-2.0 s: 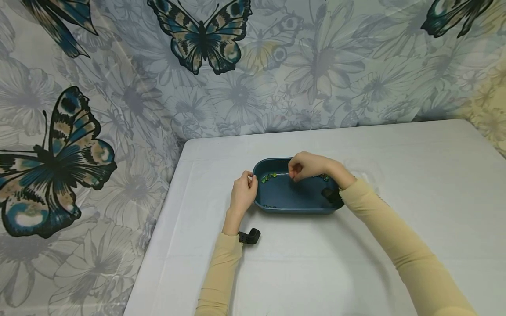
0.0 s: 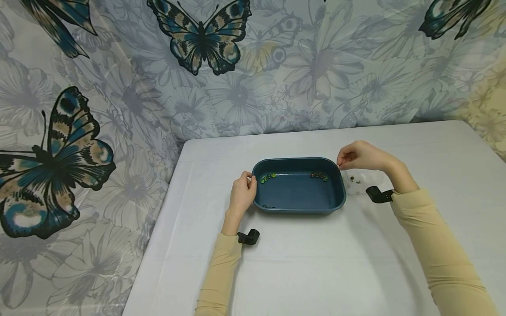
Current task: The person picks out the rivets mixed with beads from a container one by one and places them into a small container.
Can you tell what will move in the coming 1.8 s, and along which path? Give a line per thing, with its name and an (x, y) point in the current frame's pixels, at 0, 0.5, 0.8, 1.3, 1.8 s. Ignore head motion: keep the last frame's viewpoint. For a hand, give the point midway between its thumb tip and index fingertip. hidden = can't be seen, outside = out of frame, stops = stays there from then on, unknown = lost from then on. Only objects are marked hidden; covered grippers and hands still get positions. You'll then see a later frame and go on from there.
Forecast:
small dark metal rivet: (338, 168) (346, 169) (351, 171) (354, 172) (358, 171)
right hand: (347, 168) (356, 169) (359, 171) (364, 172) (368, 172)

